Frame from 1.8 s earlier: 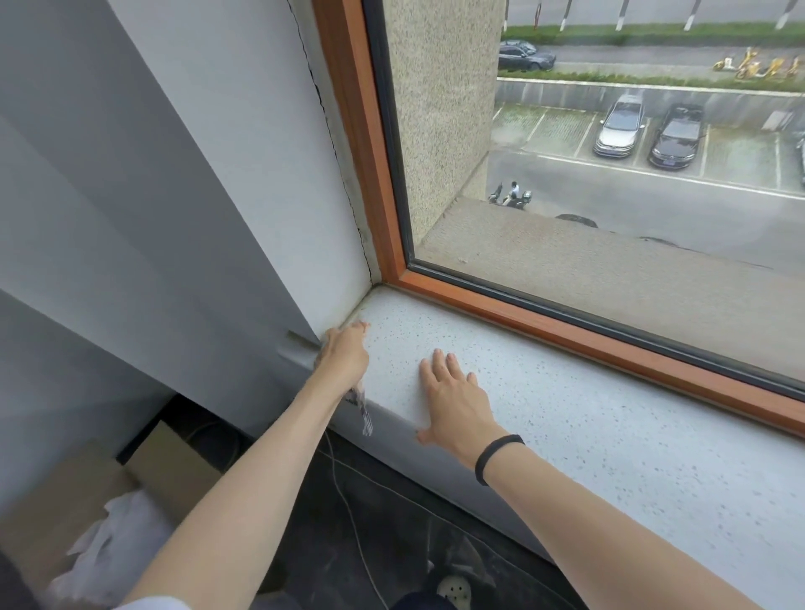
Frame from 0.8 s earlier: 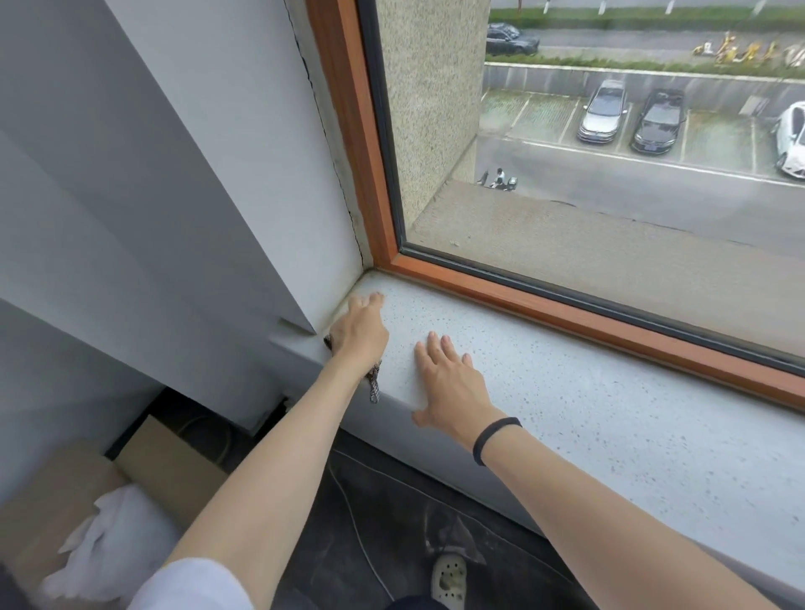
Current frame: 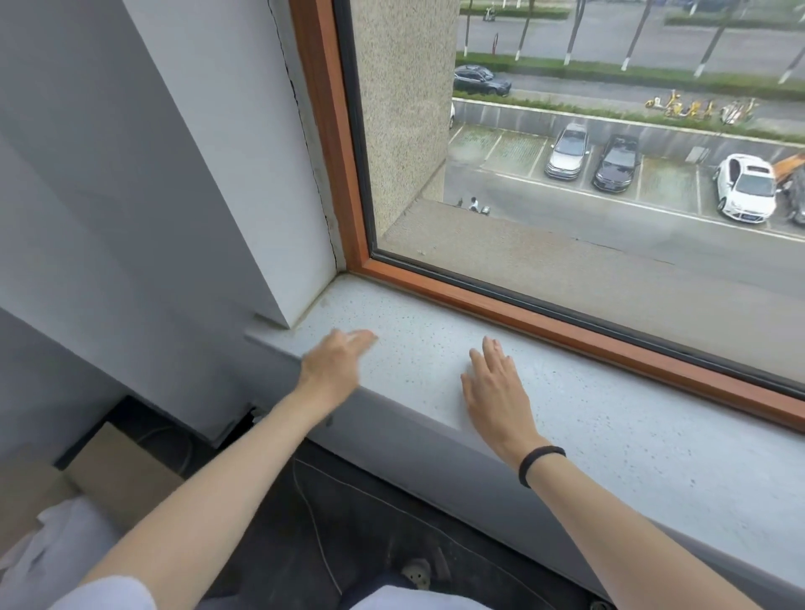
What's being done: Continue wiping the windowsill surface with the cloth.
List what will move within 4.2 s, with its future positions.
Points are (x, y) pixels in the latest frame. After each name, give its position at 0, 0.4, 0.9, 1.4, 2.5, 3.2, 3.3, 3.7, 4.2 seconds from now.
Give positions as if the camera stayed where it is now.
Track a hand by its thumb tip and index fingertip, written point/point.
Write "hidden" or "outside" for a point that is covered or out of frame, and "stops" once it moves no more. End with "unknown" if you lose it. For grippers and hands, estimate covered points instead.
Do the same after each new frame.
pink cloth with dark trim: (393, 357) (423, 354) (477, 408) (425, 384) (264, 364) (312, 398) (336, 412) (487, 481) (426, 392)
left hand: (352, 344)/(376, 328) (416, 363)/(441, 346) (502, 431)/(518, 415) (442, 393)/(460, 370) (253, 346)/(245, 337) (336, 410)/(332, 380) (361, 421)/(355, 389) (540, 502)/(523, 445) (479, 384)/(459, 358)
right hand: (468, 368)/(473, 345) (497, 355)/(504, 332) (565, 397)/(552, 363) (556, 401)/(541, 368) (420, 426)/(434, 395) (472, 467)/(468, 419) (489, 464)/(485, 414) (597, 528)/(597, 476) (689, 527)/(682, 486)

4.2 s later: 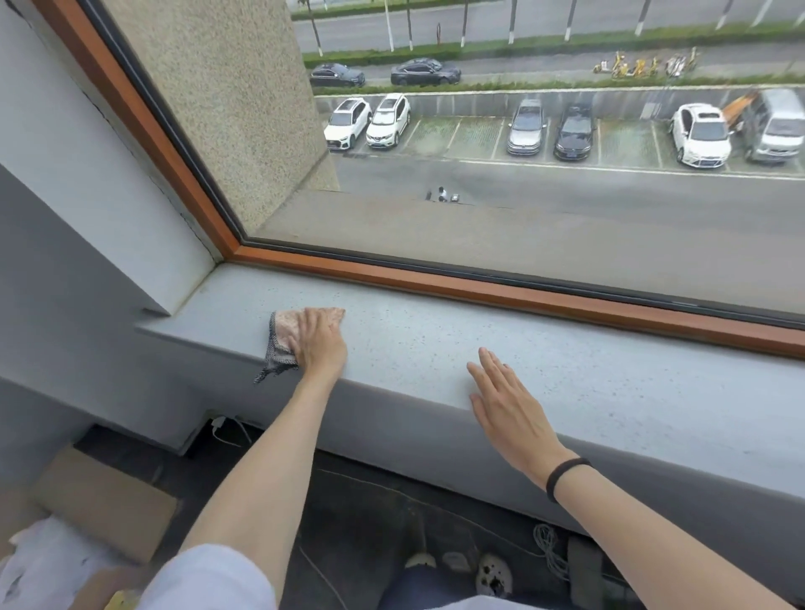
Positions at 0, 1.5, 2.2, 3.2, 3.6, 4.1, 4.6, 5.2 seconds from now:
pink cloth with dark trim: (289, 337) (312, 350) (301, 366) (663, 436) (555, 379) (762, 512) (580, 478) (644, 499)
left hand: (332, 323)/(320, 307) (337, 357)/(314, 337) (315, 363)/(281, 380) (672, 451)/(670, 410) (582, 381)/(559, 352) (777, 547)/(782, 502) (636, 485)/(578, 463) (688, 497)/(623, 481)
right hand: (477, 393)/(475, 366) (497, 411)/(492, 377) (537, 437)/(537, 406) (797, 509)/(790, 474) (796, 530)/(790, 511) outside (791, 546)/outside outside

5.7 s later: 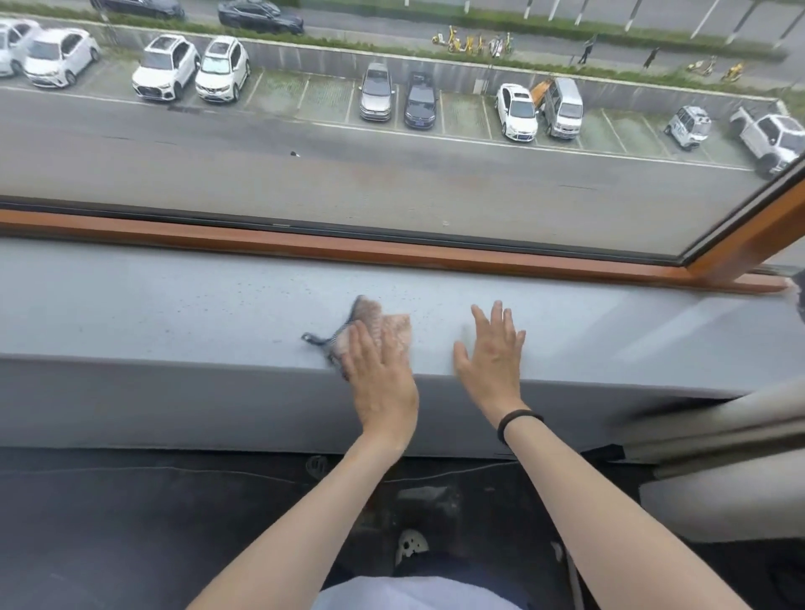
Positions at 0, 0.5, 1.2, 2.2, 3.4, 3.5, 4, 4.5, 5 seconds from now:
pink cloth with dark trim: (367, 333) (349, 296) (365, 274) (290, 297) (477, 302) (508, 287) (546, 267) (572, 265) (532, 293)
left hand: (394, 351)/(374, 318) (378, 305)/(358, 276) (371, 287)/(375, 258) (320, 309)/(297, 278) (372, 296)/(374, 270) (376, 294)/(376, 271) (415, 278)/(412, 255) (458, 248)/(451, 225) (456, 251)/(455, 223)
right hand: (461, 340)/(476, 304) (457, 343)/(478, 303) (452, 341)/(475, 285) (455, 332)/(483, 283) (472, 305)/(474, 285) (511, 295)/(515, 280) (561, 270)/(565, 259) (590, 279)/(582, 259) (557, 308)/(542, 280)

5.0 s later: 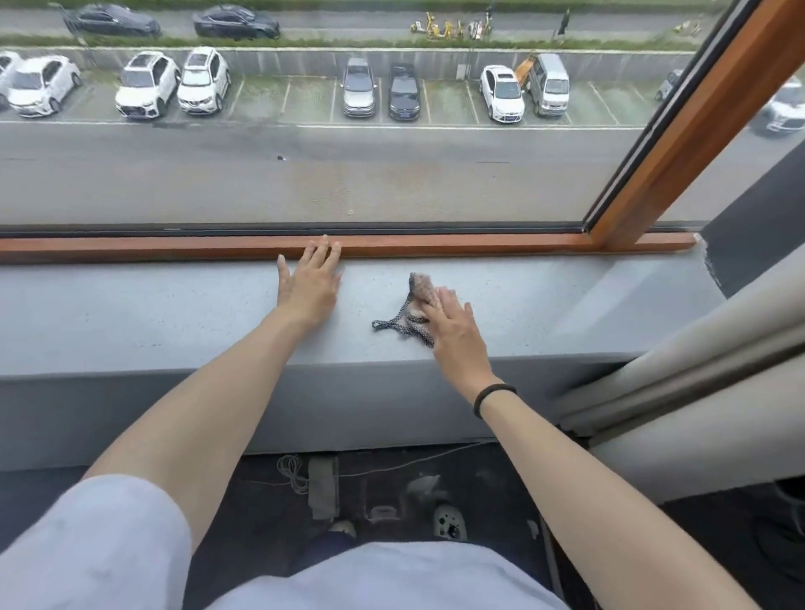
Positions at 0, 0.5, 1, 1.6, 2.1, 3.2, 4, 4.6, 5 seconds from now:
pink cloth with dark trim: (416, 309) (314, 343) (447, 349) (493, 295) (541, 278) (698, 300) (615, 338) (472, 349) (343, 374)
left hand: (334, 271)/(333, 241) (300, 302)/(305, 254) (368, 309)/(391, 267) (464, 285)/(479, 246) (494, 286)/(505, 242) (581, 281)/(577, 250) (578, 288)/(571, 262) (459, 313)/(452, 287) (321, 347)/(319, 336)
right hand: (443, 322)/(427, 294) (333, 374)/(314, 344) (482, 387)/(463, 347) (507, 311)/(495, 277) (566, 285)/(549, 262) (728, 327)/(698, 291) (623, 358)/(615, 337) (495, 373)/(465, 347) (371, 402)/(345, 389)

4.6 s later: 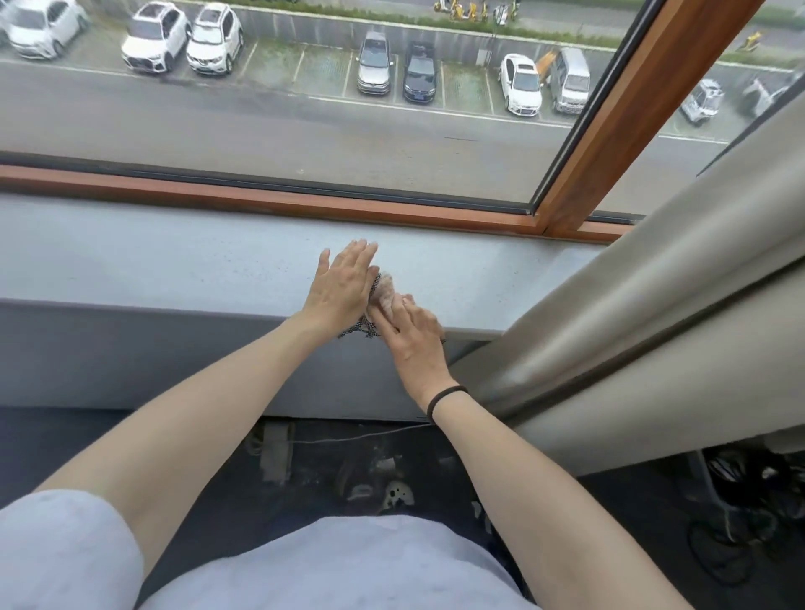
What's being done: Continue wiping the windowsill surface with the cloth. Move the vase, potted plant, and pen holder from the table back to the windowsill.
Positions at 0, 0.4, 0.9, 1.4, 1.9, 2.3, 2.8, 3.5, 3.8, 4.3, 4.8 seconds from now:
pink cloth with dark trim: (382, 302) (247, 313) (138, 373) (175, 415) (28, 571) outside outside hidden hidden hidden hidden
left hand: (372, 265)/(372, 241) (229, 282)/(234, 275) (107, 352)/(135, 365) (157, 418)/(167, 381) outside outside outside unknown
right hand: (403, 327)/(375, 299) (275, 341)/(253, 327) (144, 380)/(141, 336) (198, 386)/(184, 369) (103, 498)/(74, 502) outside outside unknown

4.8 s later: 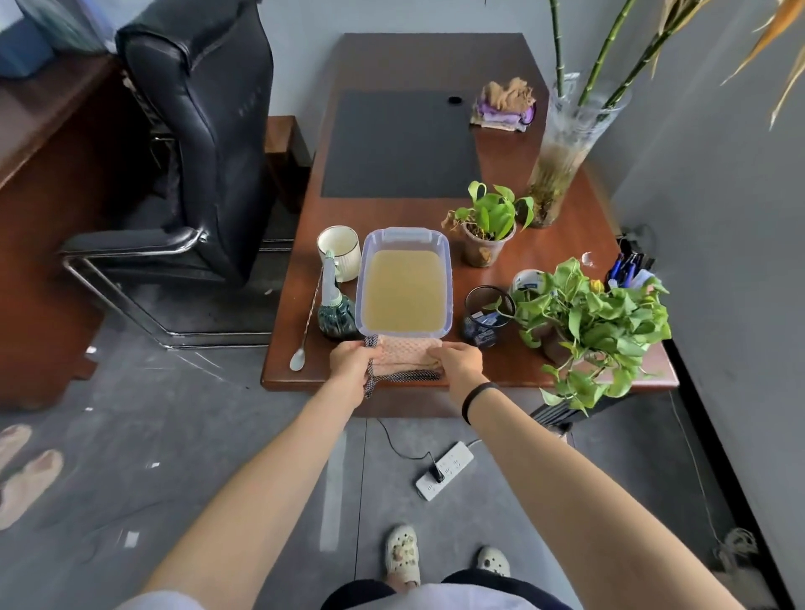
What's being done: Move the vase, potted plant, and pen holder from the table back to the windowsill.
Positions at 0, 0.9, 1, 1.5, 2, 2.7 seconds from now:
left hand: (383, 352)/(374, 342) (383, 347)/(382, 350) (378, 345)/(385, 347) (352, 336)/(358, 336) (433, 312)/(413, 285) (752, 296)/(769, 296)
right hand: (426, 351)/(435, 346) (426, 338)/(428, 344) (432, 340)/(434, 344) (459, 345)/(458, 346) (515, 329)/(499, 322) outside

